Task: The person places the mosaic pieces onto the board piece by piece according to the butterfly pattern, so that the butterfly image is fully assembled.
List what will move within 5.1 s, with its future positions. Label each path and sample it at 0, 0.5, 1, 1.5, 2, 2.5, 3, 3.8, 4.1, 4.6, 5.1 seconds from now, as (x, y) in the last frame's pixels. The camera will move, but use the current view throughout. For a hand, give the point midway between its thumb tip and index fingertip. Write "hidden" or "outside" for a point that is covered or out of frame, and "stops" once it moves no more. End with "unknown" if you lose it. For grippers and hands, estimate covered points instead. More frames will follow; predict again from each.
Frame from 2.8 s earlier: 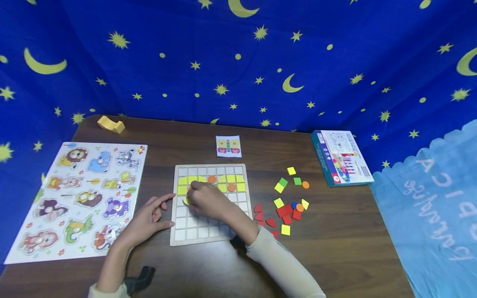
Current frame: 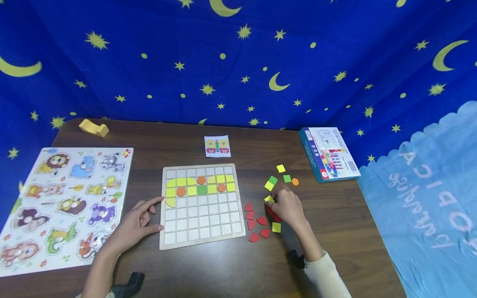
yellow square tile: (269, 199) (257, 199) (223, 200) (192, 202) (180, 203) stops
yellow square tile: (269, 185) (269, 185) (269, 185) (269, 185) (269, 185) (269, 185) (269, 185) (269, 185) (269, 186) (266, 187) (248, 189)
right hand: (268, 203) (256, 203) (222, 203) (191, 203) (180, 203) (178, 203) (226, 190) (269, 189) (269, 190) (267, 192) (250, 193)

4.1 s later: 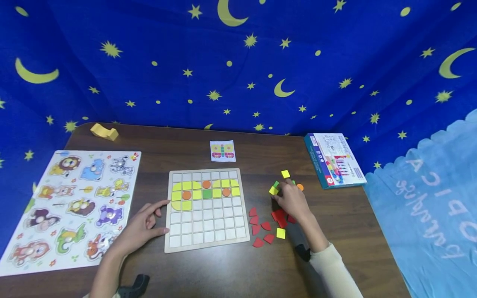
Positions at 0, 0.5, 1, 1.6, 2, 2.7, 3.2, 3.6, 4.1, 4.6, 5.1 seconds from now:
yellow square tile: (274, 190) (271, 192) (253, 193) (218, 200) (201, 203) (196, 204) stops
green square tile: (277, 184) (277, 184) (277, 184) (277, 184) (277, 184) (277, 184) (277, 184) (277, 184) (278, 184) (269, 187) (234, 195)
right hand: (274, 195) (272, 196) (255, 197) (219, 201) (203, 206) (197, 207) (224, 194) (265, 184) (279, 187) (269, 190) (234, 197)

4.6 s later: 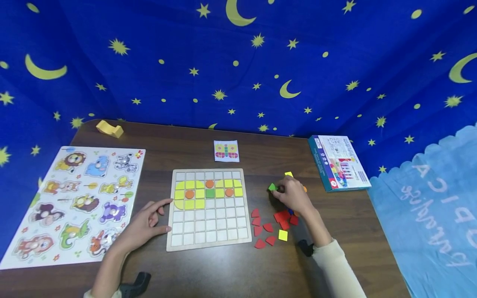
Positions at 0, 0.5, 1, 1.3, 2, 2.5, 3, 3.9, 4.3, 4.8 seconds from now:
green square tile: (272, 188) (237, 195) (213, 202) stops
yellow square tile: (288, 174) (288, 174) (288, 174) (288, 174) (288, 174) (288, 174) (289, 176) (280, 178) (254, 189) (228, 200)
right hand: (272, 191) (237, 198) (213, 204) (210, 204) (213, 203) (261, 182) (290, 176) (280, 181) (253, 191) (227, 202)

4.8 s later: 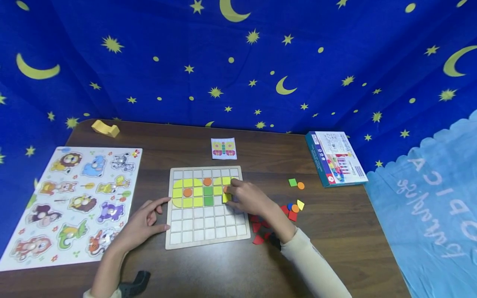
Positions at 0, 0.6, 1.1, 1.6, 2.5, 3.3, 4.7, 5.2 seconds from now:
yellow square tile: (282, 230) (282, 230) (282, 230) (282, 230) (282, 230) (273, 223) (228, 199) (229, 198)
right hand: (225, 200) (217, 202) (221, 200) (259, 200) (281, 234) (270, 225) (227, 200) (244, 200)

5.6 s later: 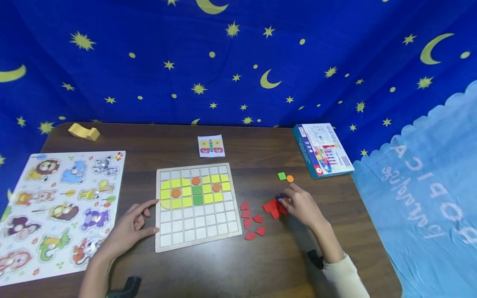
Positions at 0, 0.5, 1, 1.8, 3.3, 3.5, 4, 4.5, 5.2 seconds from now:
yellow quarter-circle tile: (290, 198) (290, 197) (289, 197) (291, 195) (256, 194) (243, 195) (226, 196) stops
right hand: (278, 199) (292, 202) (290, 200) (293, 196) (253, 196) (239, 197) (224, 198) (223, 198) (242, 194)

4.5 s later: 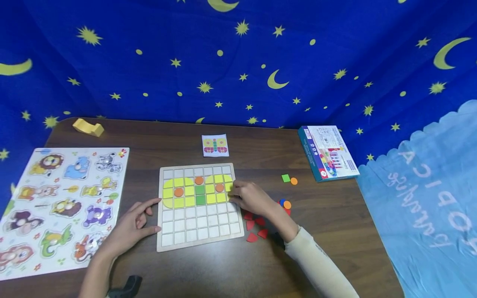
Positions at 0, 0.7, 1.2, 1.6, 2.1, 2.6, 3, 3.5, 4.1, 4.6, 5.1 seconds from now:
red quarter-circle tile: (247, 207) (247, 207) (247, 207) (247, 207) (247, 208) (248, 205) (231, 203) (197, 208) (168, 215) stops
right hand: (226, 198) (245, 195) (268, 197) (251, 204) (247, 206) (248, 206) (233, 204) (198, 209) (169, 215) (168, 214) (186, 212)

